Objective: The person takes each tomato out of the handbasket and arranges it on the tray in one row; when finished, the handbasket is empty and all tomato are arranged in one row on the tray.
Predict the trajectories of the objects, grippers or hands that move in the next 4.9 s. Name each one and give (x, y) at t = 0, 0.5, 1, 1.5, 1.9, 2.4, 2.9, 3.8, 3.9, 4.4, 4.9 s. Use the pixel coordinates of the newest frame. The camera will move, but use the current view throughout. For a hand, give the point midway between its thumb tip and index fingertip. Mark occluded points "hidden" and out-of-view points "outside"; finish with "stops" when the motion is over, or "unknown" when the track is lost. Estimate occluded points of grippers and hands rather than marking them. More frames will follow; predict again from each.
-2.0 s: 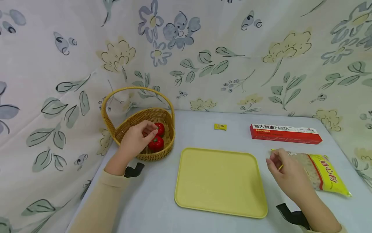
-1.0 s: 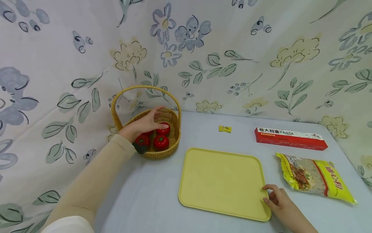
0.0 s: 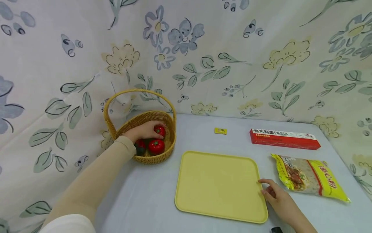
red tomato: (159, 131) (158, 129) (156, 124) (163, 132) (185, 157) (190, 163) stops
left hand: (163, 133) (163, 130) (161, 124) (168, 132) (191, 159) (196, 166) (194, 164) (163, 132) (156, 129) (145, 133) (143, 132)

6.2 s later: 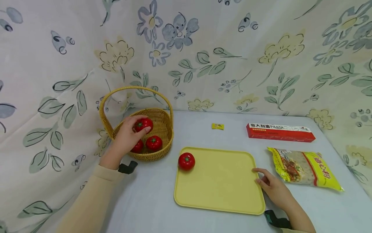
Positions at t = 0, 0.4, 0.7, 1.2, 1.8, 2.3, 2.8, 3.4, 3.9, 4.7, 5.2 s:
red tomato: (144, 125) (167, 131) (188, 143) (203, 158) (206, 163) stops
left hand: (148, 124) (171, 131) (193, 143) (208, 160) (210, 164) (210, 163) (208, 158) (173, 129) (147, 131) (142, 145) (142, 141)

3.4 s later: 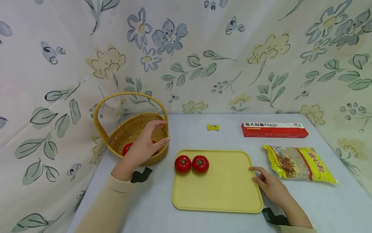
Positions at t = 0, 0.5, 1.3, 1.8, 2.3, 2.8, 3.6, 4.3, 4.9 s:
red tomato: (128, 150) (128, 150) (134, 149) (134, 146) (140, 140) (177, 149) (217, 160) (220, 163) (221, 164)
left hand: (167, 132) (142, 135) (138, 150) (137, 145) (145, 139) (184, 150) (224, 163) (226, 166) (226, 166)

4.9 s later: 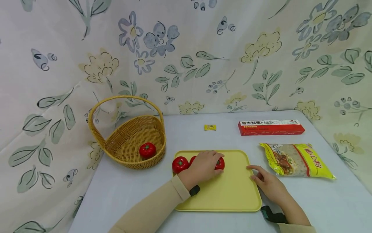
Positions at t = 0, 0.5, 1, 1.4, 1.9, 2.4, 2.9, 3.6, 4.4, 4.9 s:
red tomato: (148, 150) (148, 150) (148, 150) (148, 150) (148, 150) (148, 150) (148, 146) (171, 147) (216, 157) (234, 164)
left hand: (223, 165) (222, 162) (193, 143) (160, 139) (146, 144) (152, 150) (152, 146) (177, 148) (222, 160) (238, 169)

